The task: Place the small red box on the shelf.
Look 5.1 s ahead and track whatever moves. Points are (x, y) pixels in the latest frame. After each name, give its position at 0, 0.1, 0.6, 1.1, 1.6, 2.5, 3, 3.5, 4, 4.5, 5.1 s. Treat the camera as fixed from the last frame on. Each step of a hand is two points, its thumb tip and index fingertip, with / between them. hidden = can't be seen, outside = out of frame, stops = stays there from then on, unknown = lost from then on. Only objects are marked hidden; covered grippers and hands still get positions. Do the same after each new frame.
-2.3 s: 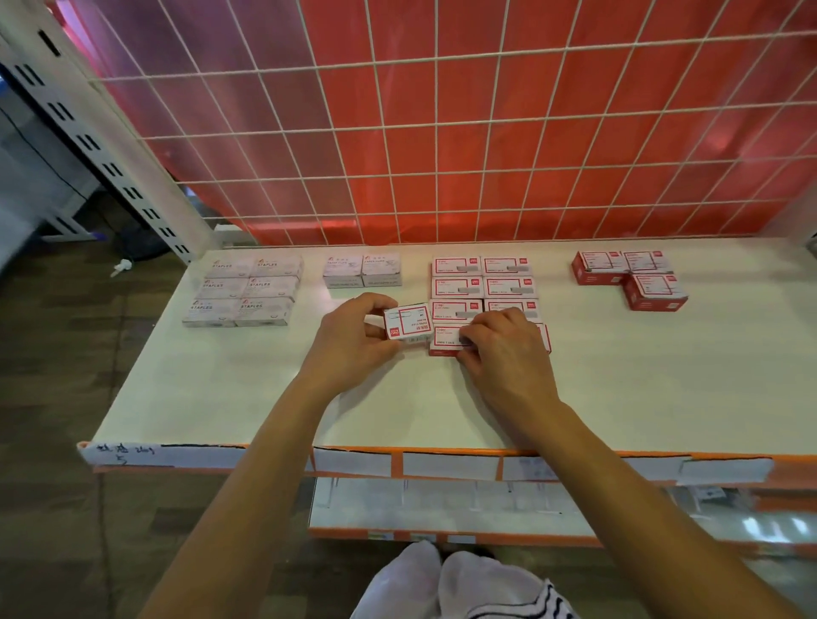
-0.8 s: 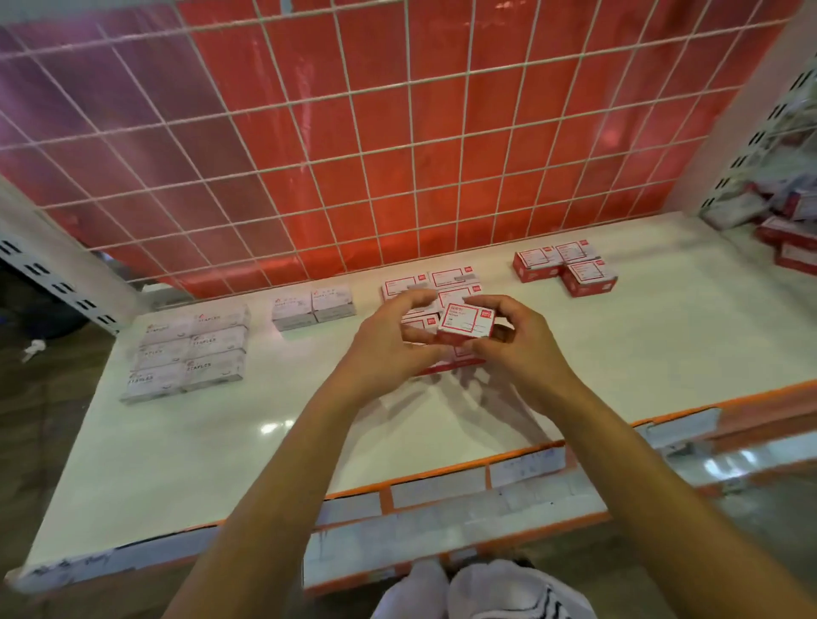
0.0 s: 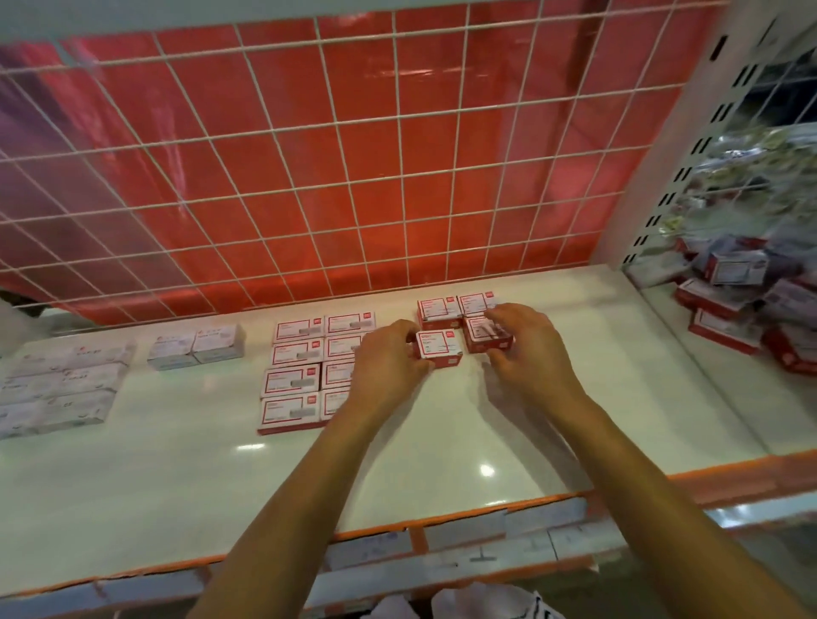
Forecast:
left hand: (441, 355)/(426, 327) (442, 354)/(429, 326) (444, 342)/(434, 300) (441, 345)/(435, 304) (360, 362)/(370, 322) (299, 403)/(297, 351) (309, 417)/(299, 359) (330, 391)/(305, 333) (489, 357)/(476, 294) (642, 361)/(650, 299) (701, 312)/(713, 283)
right hand: (484, 347)/(484, 308) (486, 345)/(488, 300) (474, 339)/(477, 297) (474, 343)/(478, 302) (399, 370)/(395, 341) (343, 412)/(344, 369) (340, 414)/(345, 367) (358, 401)/(377, 354) (491, 372)/(506, 326) (652, 372)/(672, 333) (733, 359)/(742, 319)

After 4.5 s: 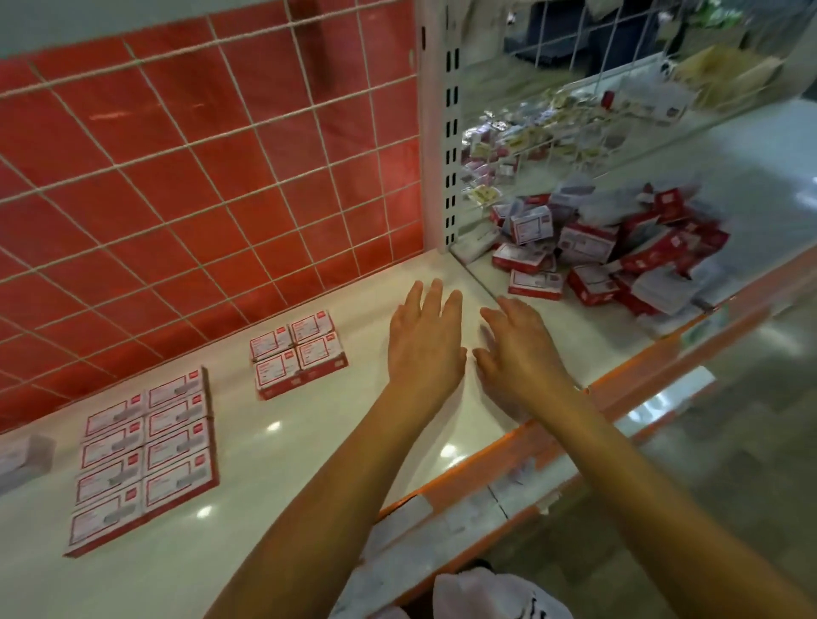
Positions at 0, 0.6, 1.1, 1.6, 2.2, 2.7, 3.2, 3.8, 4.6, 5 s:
flat red and white staple box: (518, 258) (518, 258) (520, 271) (488, 284) (357, 329) (218, 406) (127, 530) (95, 566) stops
flat red and white staple box: (535, 283) (535, 283) (528, 296) (515, 312) (407, 334) (286, 398) (218, 499) (187, 519) stops
left hand: (464, 338)/(454, 279) (513, 273)/(517, 245) (508, 287)/(510, 262) (484, 289)/(477, 281) (354, 343)/(350, 322) (211, 428)/(203, 380) (129, 547)/(129, 487) (100, 574)/(87, 522) (102, 566)/(82, 525) (101, 564)/(84, 529)
right hand: (475, 345)/(485, 303) (546, 308)/(545, 270) (539, 307)/(539, 286) (521, 323)/(527, 297) (414, 344)/(412, 314) (286, 410)/(284, 365) (217, 512)/(215, 455) (186, 529)/(190, 479) (178, 531)/(187, 473) (178, 532)/(190, 472)

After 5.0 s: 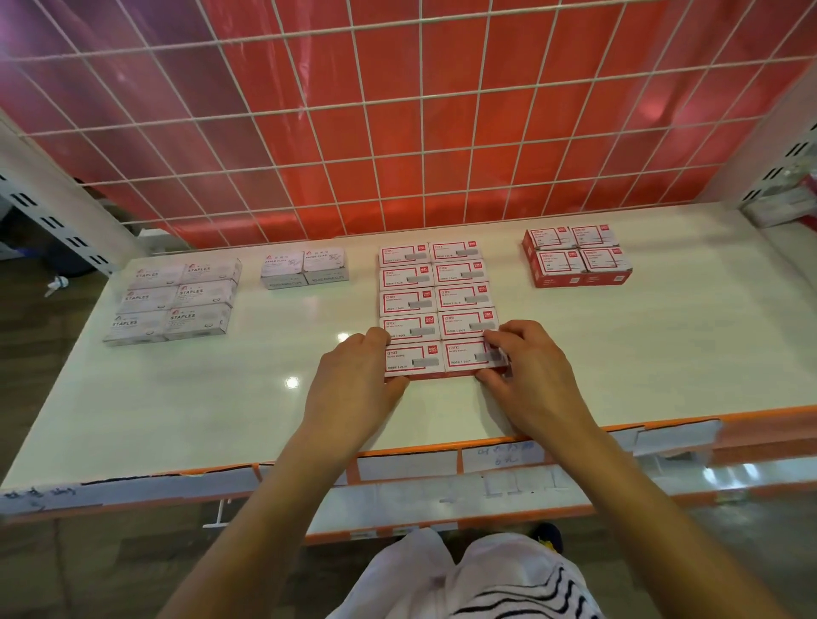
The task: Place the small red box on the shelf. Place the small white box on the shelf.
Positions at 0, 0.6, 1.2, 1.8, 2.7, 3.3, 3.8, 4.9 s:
small red box: outside outside outside outside outside outside (712, 259) (554, 298)
small white box: hidden hidden hidden outside outside outside outside (662, 294)
left hand: (412, 364)/(395, 333) (486, 339)/(460, 290) (680, 317)/(667, 258) outside outside outside (746, 276)/(733, 233) (570, 308)/(551, 278)
right hand: (473, 364)/(482, 322) (505, 352)/(520, 316) (669, 324)/(679, 290) outside outside outside (809, 294)/outside (655, 309)/(660, 265)

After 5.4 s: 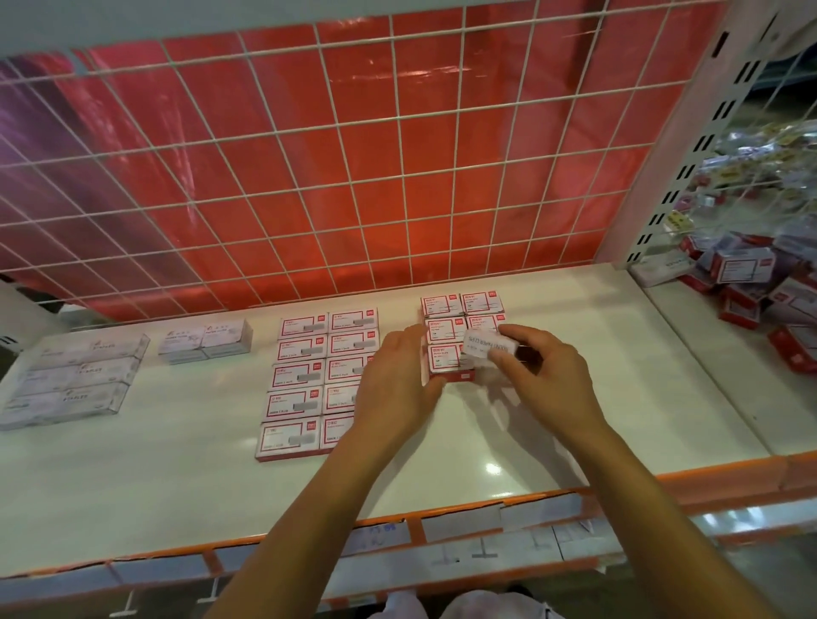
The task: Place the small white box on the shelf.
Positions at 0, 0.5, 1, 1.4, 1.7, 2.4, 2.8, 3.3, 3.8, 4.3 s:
small white box: (488, 348) (433, 358) (366, 351) (292, 362) (213, 376) (189, 373) (188, 369) (190, 366) (179, 368) (179, 368)
left hand: (452, 368)/(430, 322) (428, 374)/(415, 312) (390, 360)/(359, 306) (303, 375)/(297, 327) (203, 390)/(216, 349) (155, 388)/(174, 356) (157, 380)/(173, 355) (158, 380)/(175, 357) (238, 386)/(231, 359) (406, 358)/(403, 321)
right hand: (492, 349)/(497, 322) (451, 321)/(431, 343) (380, 353)/(367, 351) (322, 367)/(325, 343) (275, 391)/(290, 348) (238, 383)/(256, 350) (240, 382)/(258, 350) (245, 386)/(265, 352) (269, 383)/(290, 342) (407, 372)/(423, 337)

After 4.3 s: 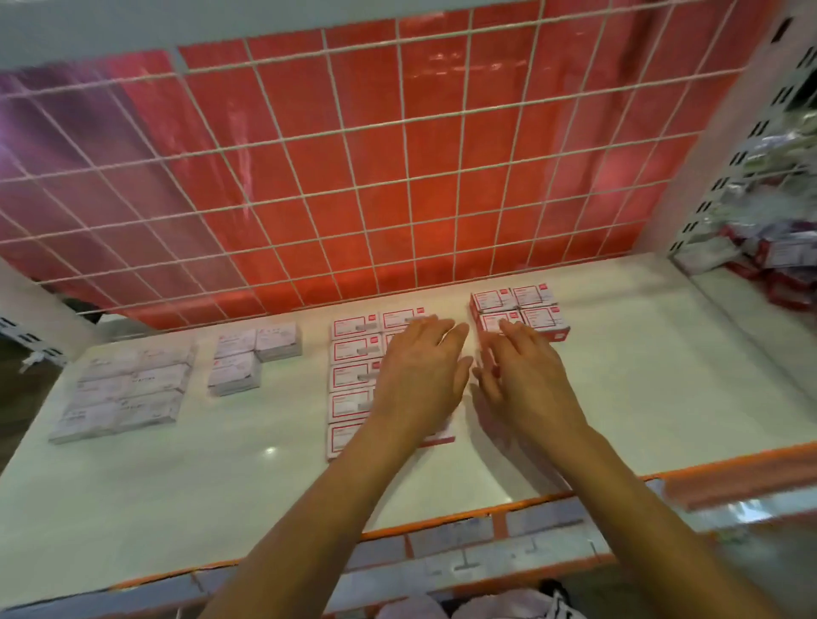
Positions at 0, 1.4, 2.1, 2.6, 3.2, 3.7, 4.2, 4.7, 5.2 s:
small red box: hidden outside (807, 246) (736, 282) (584, 317) (502, 358) (571, 342) (558, 346) (558, 346)
white staples box: hidden hidden outside (789, 284) (642, 320) (573, 349) (633, 338) (615, 339) (563, 324)
left hand: (474, 353)/(465, 316) (771, 266)/(801, 231) (780, 269)/(776, 231) (720, 300)/(710, 267) (571, 333)/(550, 289) (502, 372)/(492, 332) (575, 353)/(558, 317) (556, 351)/(541, 317) (560, 336)/(539, 294)
right hand: (473, 367)/(484, 332) outside outside (801, 302)/(795, 265) (645, 338)/(647, 295) (571, 367)/(574, 326) (639, 360)/(641, 318) (618, 355)/(622, 311) (563, 348)/(575, 301)

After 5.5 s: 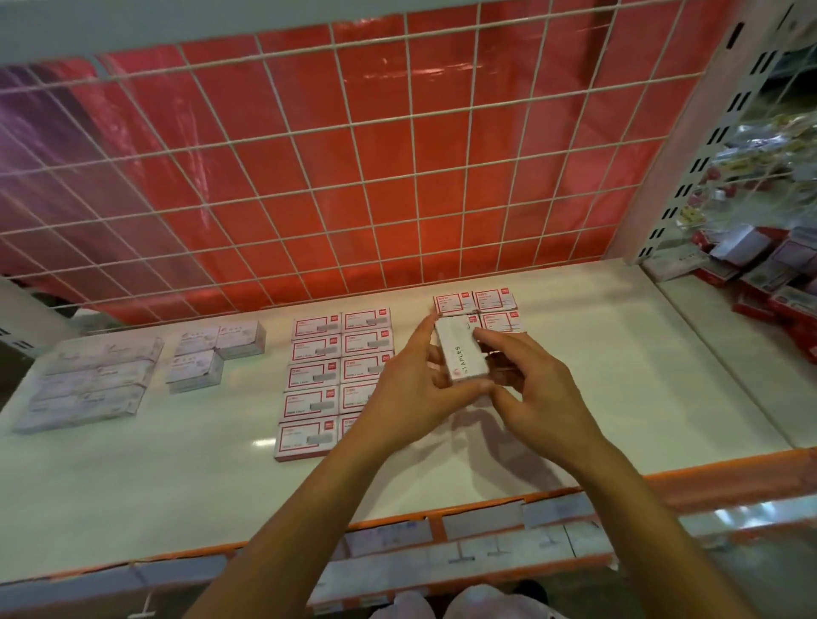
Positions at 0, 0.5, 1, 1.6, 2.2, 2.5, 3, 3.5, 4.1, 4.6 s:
white staples box: (461, 347) (402, 373) (337, 388) (218, 431) (136, 452) (103, 467) (23, 456) (15, 447) (18, 445) (23, 444)
left hand: (493, 379)/(447, 302) (414, 399)/(405, 347) (327, 424)/(320, 361) (211, 451)/(212, 409) (127, 471)/(123, 428) (89, 486)/(85, 441) (8, 476)/(10, 433) (11, 457)/(10, 412) (15, 449)/(13, 403) outside
right hand: (480, 381)/(473, 323) (429, 376)/(425, 339) (364, 394)/(363, 356) (267, 435)/(254, 397) (193, 465)/(190, 427) (174, 483)/(172, 442) (83, 478)/(95, 440) (32, 471)/(56, 447) (35, 469)/(58, 451) (70, 450)/(84, 419)

